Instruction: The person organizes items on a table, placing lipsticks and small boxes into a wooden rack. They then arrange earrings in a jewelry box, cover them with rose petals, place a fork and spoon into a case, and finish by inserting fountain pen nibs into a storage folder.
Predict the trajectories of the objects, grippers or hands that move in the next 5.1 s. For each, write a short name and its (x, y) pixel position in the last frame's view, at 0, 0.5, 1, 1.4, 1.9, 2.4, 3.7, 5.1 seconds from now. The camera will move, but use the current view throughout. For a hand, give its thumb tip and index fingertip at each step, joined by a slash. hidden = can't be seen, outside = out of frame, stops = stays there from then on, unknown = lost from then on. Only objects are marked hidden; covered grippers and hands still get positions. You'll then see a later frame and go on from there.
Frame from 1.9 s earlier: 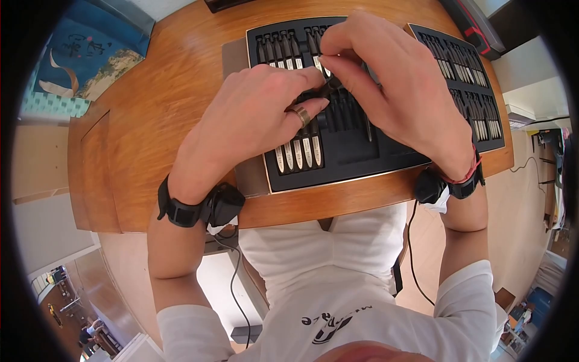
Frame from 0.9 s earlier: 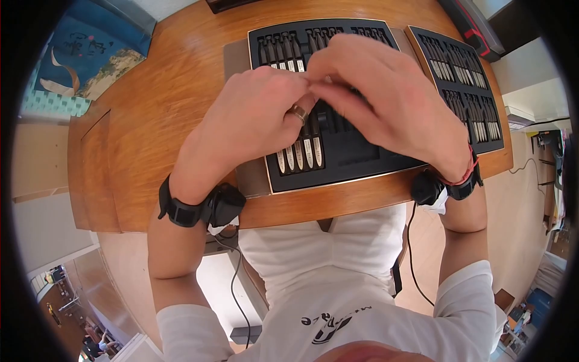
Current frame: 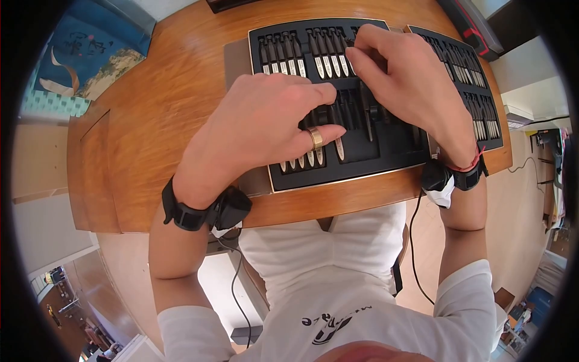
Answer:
dark pen nib with silver tip: (337, 140) (338, 143) (339, 152) (339, 143) stops
dark pen nib with silver tip: (367, 116) (367, 116) (367, 116) (367, 116) (352, 123) (369, 126) stops
left hand: (332, 132)/(320, 103) (333, 135)/(324, 112) (336, 137)/(318, 126) (335, 127)/(321, 122) (335, 123)/(322, 120) (337, 124)/(321, 119) (343, 126)/(306, 114) (333, 106)/(320, 97)
right hand: (355, 53)/(369, 54) (354, 61)/(373, 62) (348, 66)/(371, 67) (359, 76)/(377, 67) (363, 87)/(370, 71) (360, 91)/(356, 76) (330, 71)/(318, 48) (332, 67)/(327, 54)

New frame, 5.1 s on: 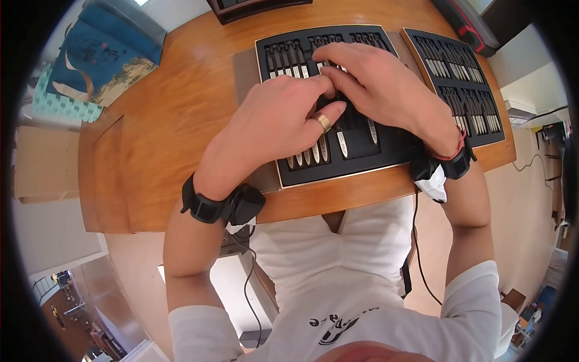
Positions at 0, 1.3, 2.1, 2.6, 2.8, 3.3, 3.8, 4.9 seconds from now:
dark pen nib with silver tip: hidden (322, 69) (346, 101) (348, 128) stops
left hand: (334, 106)/(322, 99) (307, 50)/(309, 56) (323, 95)/(331, 85) (321, 116)/(335, 106) (333, 120)/(336, 105) (351, 141)/(342, 111) (349, 144)/(339, 113) (335, 67)/(331, 62)
right hand: (331, 71)/(326, 59) (338, 86)/(350, 87) (368, 111)/(364, 103) (360, 109)/(356, 103) (371, 88)/(375, 84) (370, 95)/(373, 84) (379, 116)/(375, 101) (351, 91)/(359, 104)

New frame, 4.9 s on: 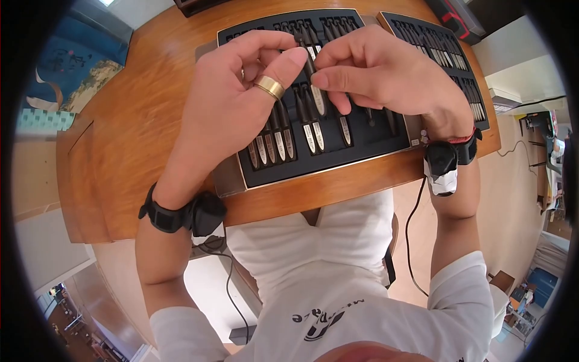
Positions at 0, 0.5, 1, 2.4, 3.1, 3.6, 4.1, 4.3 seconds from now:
dark pen nib with silver tip: (312, 80) (320, 107) (327, 125) (315, 99) stops
dark pen nib with silver tip: hidden hidden hidden (334, 67) (338, 105) (324, 97) stops
left hand: (297, 55)/(295, 50) (311, 81)/(310, 79) (327, 113)/(321, 85) (311, 93)/(312, 79) (316, 137)/(331, 117) (318, 151)/(329, 121) (320, 184)/(332, 142) (320, 186)/(331, 141)
right hand: (316, 81)/(327, 95) (319, 74)/(331, 86) (338, 53)/(347, 71) (340, 40)/(346, 48) (340, 81)/(354, 85) (359, 55)/(366, 59) (370, 55)/(380, 62) (372, 53)/(380, 61)

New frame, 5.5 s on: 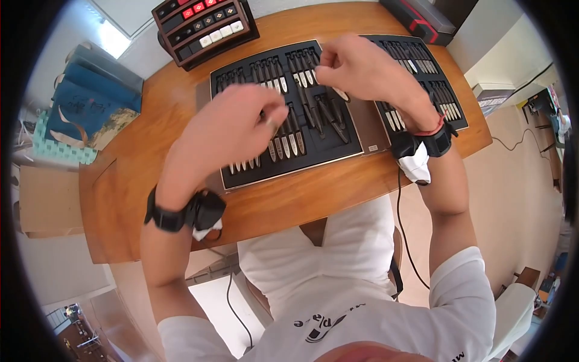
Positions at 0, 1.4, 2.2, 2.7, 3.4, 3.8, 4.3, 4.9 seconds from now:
dark pen nib with silver tip: hidden (280, 64) (312, 125) stops
dark pen nib with silver tip: (337, 89) (322, 61) (315, 86) (325, 78) (343, 46) (336, 50) (321, 76) (320, 74)
dark pen nib with silver tip: hidden hidden hidden hidden (327, 95) (318, 107) (318, 126) (322, 134)
left hand: (282, 115)/(274, 114) (267, 50)/(261, 59) (303, 105)/(296, 105) (311, 116)/(298, 101) (322, 102)/(306, 94) (324, 91)/(317, 95) (326, 113)/(296, 121) (320, 134)/(279, 128)
right hand: (321, 74)/(336, 79) (298, 76)/(306, 77) (314, 102)/(327, 92) (322, 87)/(332, 83) (321, 59)/(327, 71) (314, 64)/(315, 73) (314, 91)/(312, 88) (314, 84)/(315, 81)

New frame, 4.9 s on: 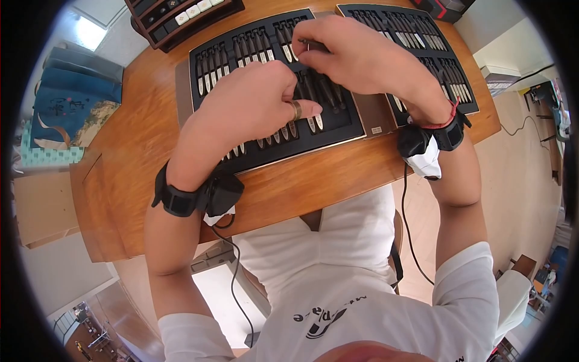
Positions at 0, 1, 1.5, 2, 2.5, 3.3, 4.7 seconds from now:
dark pen nib with silver tip: (314, 44) (317, 52) (316, 50) (328, 45) (330, 31) (319, 22) (333, 32)
dark pen nib with silver tip: hidden hidden hidden hidden (332, 82) (304, 54) (328, 114)
left hand: (315, 114)/(266, 109) (311, 114)/(297, 91) (313, 124)/(297, 97) (316, 125)/(309, 102) (302, 83)/(300, 74) (300, 68)/(291, 59) (293, 108)/(324, 98)
right hand: (306, 55)/(308, 52) (305, 60)/(321, 49) (314, 61)/(322, 51) (326, 52)/(331, 39) (333, 38)/(333, 35) (299, 25)/(302, 18) (337, 35)/(353, 36)

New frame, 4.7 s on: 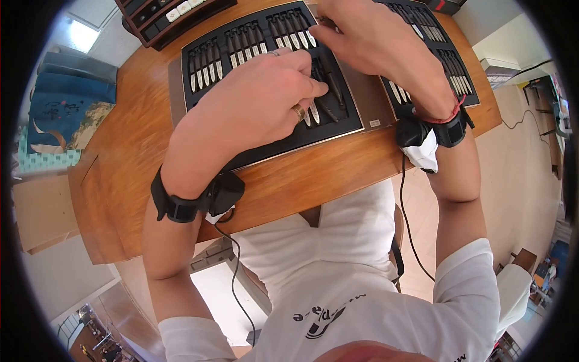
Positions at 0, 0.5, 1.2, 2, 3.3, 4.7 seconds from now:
dark pen nib with silver tip: (327, 23) (332, 38) (329, 39) (330, 42) (331, 42) (324, 57)
dark pen nib with silver tip: (334, 86) (334, 86) (334, 86) (334, 86) (334, 86) (349, 95)
left hand: (287, 102)/(320, 91) (319, 105)/(315, 80) (331, 137)/(310, 80) (316, 128)/(305, 74) (327, 124)/(308, 86) (314, 99)/(281, 93)
right hand: (331, 26)/(348, 26) (329, 44)/(358, 51) (327, 41)/(355, 49) (327, 47)/(354, 54) (321, 49)/(342, 45) (323, 73)/(343, 68)

